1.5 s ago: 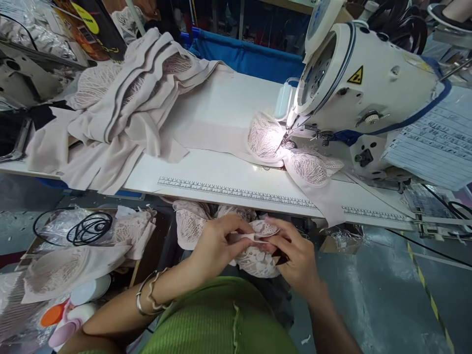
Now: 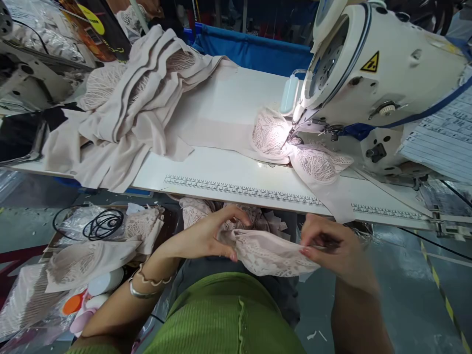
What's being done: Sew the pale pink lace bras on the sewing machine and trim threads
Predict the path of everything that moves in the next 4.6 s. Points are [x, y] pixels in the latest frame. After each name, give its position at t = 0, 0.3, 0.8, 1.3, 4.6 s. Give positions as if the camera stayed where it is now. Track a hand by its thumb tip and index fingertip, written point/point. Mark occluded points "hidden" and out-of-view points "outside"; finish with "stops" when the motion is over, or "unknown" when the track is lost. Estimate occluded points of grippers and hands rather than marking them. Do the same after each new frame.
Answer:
small black thread snips: [319, 245] [290, 242] [309, 241] [303, 245] hidden
left hand: [250, 257]/[253, 230] [276, 244]/[263, 253] [276, 239]/[262, 250] [287, 246]/[282, 243] unknown
right hand: [295, 243]/[302, 251] [269, 241]/[274, 239] [292, 233]/[296, 242] [283, 239]/[288, 236] [302, 210]/[294, 212]

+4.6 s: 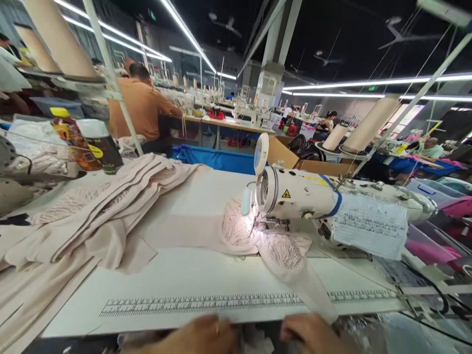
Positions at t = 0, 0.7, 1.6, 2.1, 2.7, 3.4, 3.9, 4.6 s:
pale pink lace bra: [260, 242] [260, 241] [256, 240] [256, 239] [258, 239] [247, 244] [247, 243] [243, 235]
small black thread snips: hidden [281, 238] [272, 247] [268, 244] [271, 247] [269, 248] [275, 246] [270, 252]
right hand: [283, 319]/[274, 326] [278, 236]/[273, 232] [278, 245]/[258, 234] [272, 242]/[265, 242] [279, 244]/[258, 236] [275, 241]/[258, 234] [274, 242]/[262, 240] [272, 240]/[254, 239]

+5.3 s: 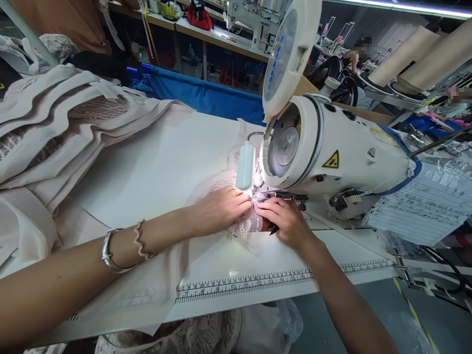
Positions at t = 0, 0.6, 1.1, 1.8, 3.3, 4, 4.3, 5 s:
pale pink lace bra: [237, 202] [237, 197] [232, 189] [225, 185] [184, 171] hidden hidden hidden
pale pink lace bra: hidden hidden hidden hidden hidden hidden [187, 304] [220, 280]
small black thread snips: [273, 228] [273, 228] [273, 226] [276, 229] [277, 237] hidden hidden [245, 268]
left hand: [242, 207]/[245, 213] [240, 205]/[240, 216] [241, 207]/[238, 217] [245, 215]/[256, 219] [205, 183]/[200, 153] outside [132, 248]/[155, 262] unknown
right hand: [274, 212]/[252, 211] [269, 213]/[255, 212] [276, 212]/[257, 212] [268, 214]/[257, 215] [282, 233]/[262, 232] [290, 270]/[268, 264] outside [233, 258]/[236, 275]

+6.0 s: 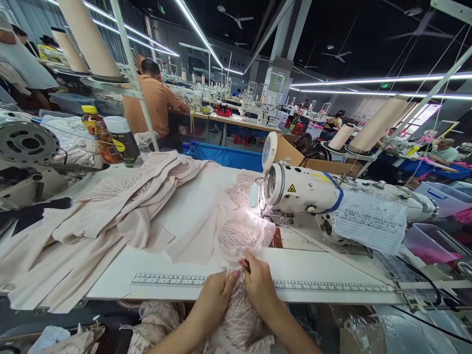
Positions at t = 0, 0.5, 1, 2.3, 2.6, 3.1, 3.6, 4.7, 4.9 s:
pale pink lace bra: [237, 270] [235, 270] [234, 268] [267, 264] [268, 268] [267, 266] [268, 266] [262, 261] [261, 259]
small black thread snips: [246, 265] [246, 275] [237, 273] [275, 231] [270, 235] [264, 238] [264, 240] [265, 234] [265, 232]
left hand: [239, 270]/[230, 292] [228, 235]/[227, 257] [229, 237]/[221, 254] [258, 237]/[260, 237] [262, 248]/[258, 235] [260, 247]/[258, 237] [261, 247]/[261, 228] [252, 232]/[259, 239] unknown
right hand: [244, 261]/[242, 271] [237, 270]/[248, 280] [240, 274]/[235, 274] [270, 228]/[270, 236] [268, 233]/[269, 236] [267, 232]/[262, 227] [272, 236]/[262, 226] [269, 234]/[262, 231] [269, 231]/[262, 230]

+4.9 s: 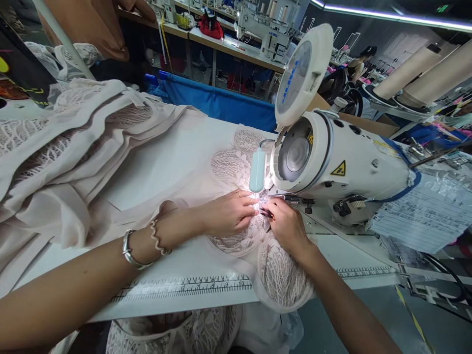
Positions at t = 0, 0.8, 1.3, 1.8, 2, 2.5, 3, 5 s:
pale pink lace bra: [232, 162] [232, 162] [232, 162] [232, 162] [232, 162] [232, 162] [232, 162] [175, 135]
pale pink lace bra: [260, 246] [265, 245] [265, 239] [264, 233] [265, 231] [267, 233] [267, 231] [264, 213]
small black thread snips: [266, 212] [277, 230] [275, 226] [276, 220] [276, 220] [283, 229] [278, 222] [210, 198]
right hand: [271, 212]/[262, 210] [284, 229]/[264, 208] [281, 221]/[262, 207] [277, 215]/[260, 207] [283, 212]/[263, 205] [293, 230]/[270, 212] [289, 223]/[266, 206] [212, 181]/[206, 206]

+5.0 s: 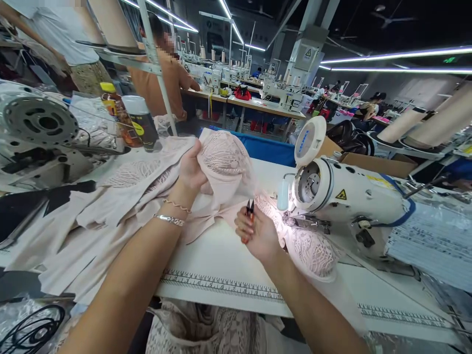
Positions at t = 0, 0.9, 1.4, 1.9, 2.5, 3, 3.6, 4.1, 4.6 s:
pale pink lace bra: [223, 169] [214, 274] outside outside outside outside outside outside outside
small black thread snips: [249, 212] [266, 293] outside outside outside outside outside outside outside
left hand: [198, 137]/[221, 135] [199, 267]/[216, 250] [217, 343]/[240, 344] outside outside outside outside outside outside
right hand: [251, 200]/[247, 218] [273, 243]/[252, 254] outside outside outside outside outside outside outside

